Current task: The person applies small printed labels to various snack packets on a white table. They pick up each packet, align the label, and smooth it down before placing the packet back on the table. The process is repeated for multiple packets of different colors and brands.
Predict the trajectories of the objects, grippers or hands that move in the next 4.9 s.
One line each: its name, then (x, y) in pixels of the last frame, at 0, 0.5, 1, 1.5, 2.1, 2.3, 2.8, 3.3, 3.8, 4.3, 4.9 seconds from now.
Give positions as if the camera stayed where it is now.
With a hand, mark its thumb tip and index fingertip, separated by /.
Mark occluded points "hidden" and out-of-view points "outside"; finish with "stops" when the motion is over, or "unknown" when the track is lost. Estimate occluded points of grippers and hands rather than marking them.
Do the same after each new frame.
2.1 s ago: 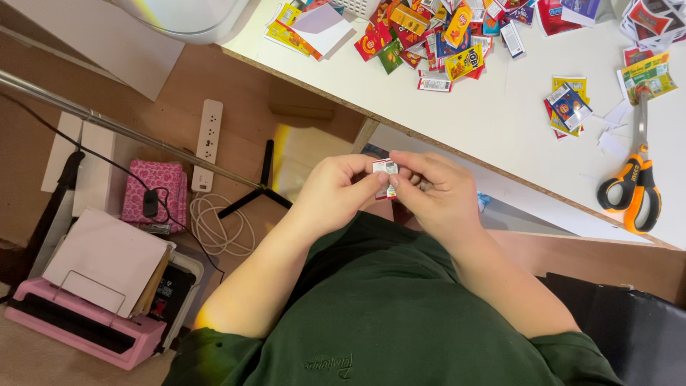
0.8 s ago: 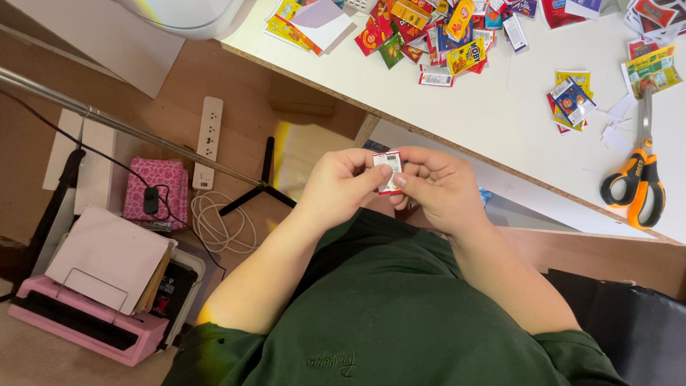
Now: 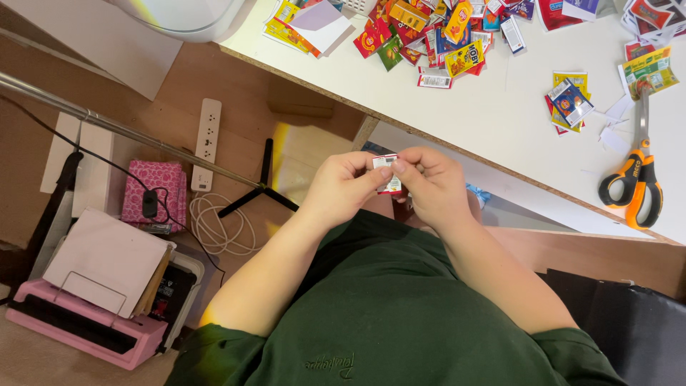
small red snack packet with white barcode back: (387, 175) (391, 173) (386, 174) (380, 184) (377, 172) (379, 168) (388, 178) (387, 173) (448, 106) (421, 14) (421, 14)
left hand: (388, 168)/(386, 179) (385, 177)/(388, 181) (387, 171)/(387, 175) (381, 164)/(381, 166) (372, 151)/(374, 153) (367, 149)/(370, 151) (382, 169)/(379, 170) (373, 163)/(370, 166) (353, 155)/(351, 159) (340, 139)/(338, 144) (385, 142)/(382, 145)
right hand: (398, 163)/(396, 160) (397, 156)/(394, 167) (398, 161)/(394, 169) (383, 174)/(382, 176) (395, 170)/(391, 175) (387, 169)/(388, 167) (393, 167)/(389, 176) (398, 163)/(398, 170) (469, 107)/(470, 105) (435, 26)/(435, 18) (548, 100)/(552, 89)

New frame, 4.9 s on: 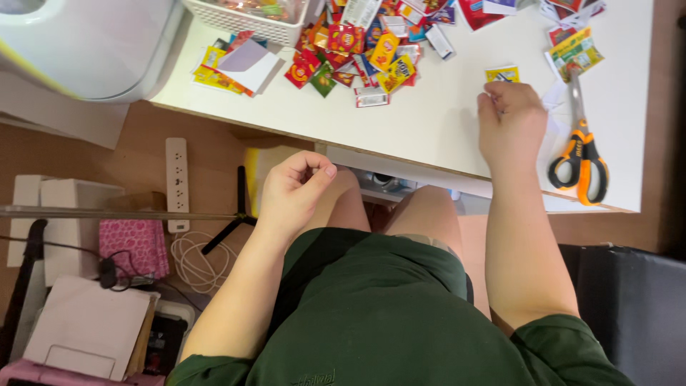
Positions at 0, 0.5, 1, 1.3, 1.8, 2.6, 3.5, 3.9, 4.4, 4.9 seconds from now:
small blue snack packet with white barcode back: (500, 100) (500, 100) (392, 166) (341, 186) (341, 197) (339, 198) (338, 200) stops
left hand: (334, 169)/(331, 172) (343, 173)/(340, 180) (366, 202)/(353, 153) (346, 203)/(347, 172) (343, 212)/(335, 176) (334, 198)/(334, 186) (333, 196)/(334, 190) (332, 199)/(334, 190) (328, 197)/(335, 194) (326, 192)/(327, 192)
right hand: (485, 98)/(486, 87) (502, 100)/(512, 85) (399, 152)/(406, 141) (347, 212)/(348, 165) (345, 209)/(346, 179) (349, 204)/(349, 187) (346, 199)/(345, 189) (346, 199)/(344, 198) stops

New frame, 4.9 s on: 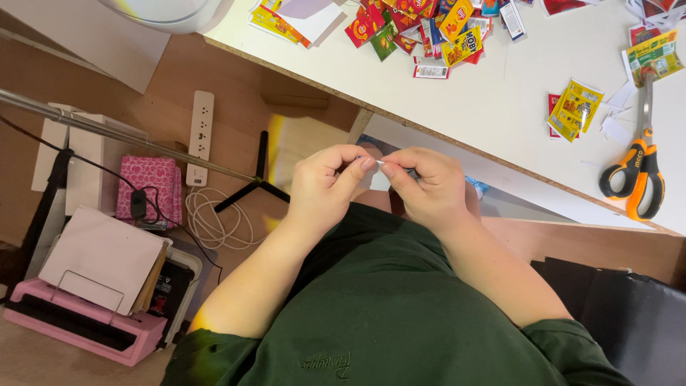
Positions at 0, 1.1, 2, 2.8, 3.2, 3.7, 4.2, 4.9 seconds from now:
small blue snack packet with white barcode back: (381, 163) (359, 172) (365, 185) (363, 156) (364, 161) (362, 164) (366, 163) (370, 172)
left hand: (371, 157)/(372, 157) (343, 148)/(347, 156) (347, 173)/(348, 175) (347, 153)/(344, 151) (363, 164)/(358, 163) (360, 169)/(357, 152) (366, 172)/(361, 149) (354, 157)/(357, 156)
right hand: (386, 166)/(384, 165) (367, 167)/(371, 149) (377, 172)/(377, 181) (379, 162)/(384, 151) (376, 155)/(384, 147) (372, 174)/(369, 161) (375, 168)/(377, 155) (379, 167)/(380, 159)

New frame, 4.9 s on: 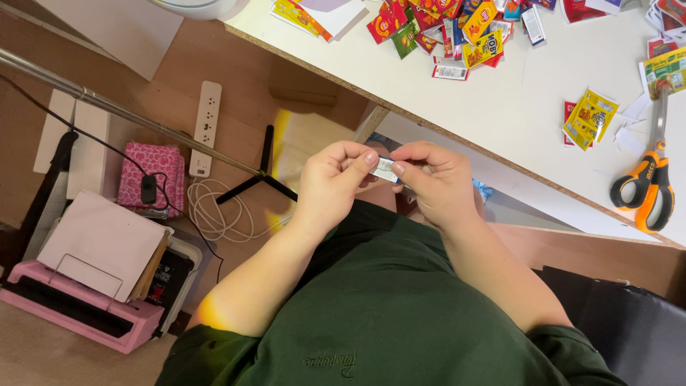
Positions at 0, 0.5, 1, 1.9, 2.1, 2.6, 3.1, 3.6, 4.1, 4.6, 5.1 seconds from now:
left hand: (370, 153)/(372, 153) (381, 161)/(384, 158) (377, 165)/(379, 158) (376, 171)/(376, 161) (380, 174)/(378, 162) (380, 176)/(380, 165) (379, 173)/(379, 163) (384, 171)/(383, 156) (378, 170)/(379, 160) stops

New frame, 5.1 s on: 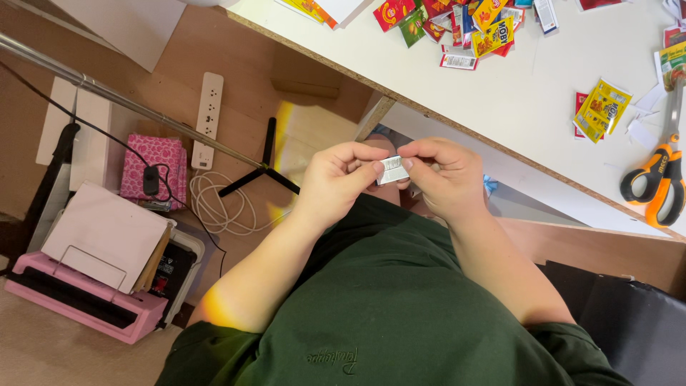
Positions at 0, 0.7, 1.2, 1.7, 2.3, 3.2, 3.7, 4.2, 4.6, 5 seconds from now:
small blue snack packet with white barcode back: (391, 169) (389, 171) (392, 170) (393, 170) (394, 170) (376, 176) (386, 181) (396, 189) (405, 175) (402, 161)
left hand: (382, 164)/(386, 152) (388, 167)/(386, 151) (384, 162)/(386, 150) (384, 164)/(387, 153) (380, 154)/(389, 160) (367, 153)/(369, 163) (378, 173)/(375, 176) (396, 176)/(394, 180) (386, 169)/(390, 173) (380, 155)/(384, 160)
right hand: (405, 159)/(402, 152) (403, 161)/(401, 154) (406, 160)/(405, 155) (395, 161)/(397, 153) (397, 159)/(396, 160) (380, 169)/(375, 168) (390, 168)/(389, 175) (401, 172)/(402, 181) (412, 157)/(413, 168) (431, 144)/(418, 167)

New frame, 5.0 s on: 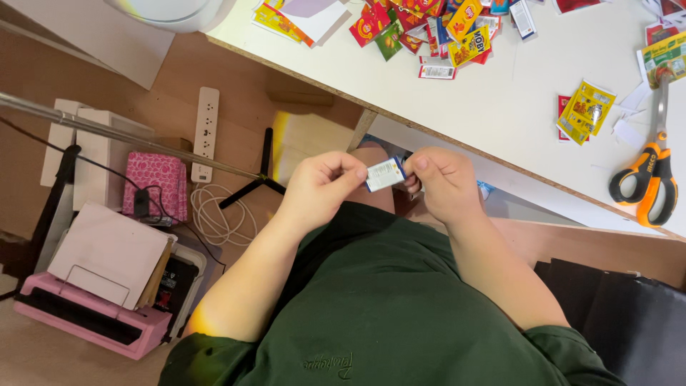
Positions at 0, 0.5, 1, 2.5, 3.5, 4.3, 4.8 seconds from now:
small blue snack packet with white barcode back: (384, 175) (385, 29) (386, 5) (378, 18) stops
small yellow Moby snack packet: (585, 110) (585, 110) (584, 104) (369, 167) (376, 176) (372, 185) (372, 184)
left hand: (363, 169)/(367, 173) (362, 39)/(361, 54) (373, 15)/(364, 28) (385, 191)/(381, 163) (372, 187)/(375, 171) (357, 182)/(362, 164) (367, 187)/(364, 166)
right hand: (414, 154)/(403, 177) (543, 111)/(546, 111) (564, 115)/(580, 107) (369, 189)/(384, 157) (365, 199)/(374, 159) (389, 178)/(389, 185) (380, 187)/(385, 169)

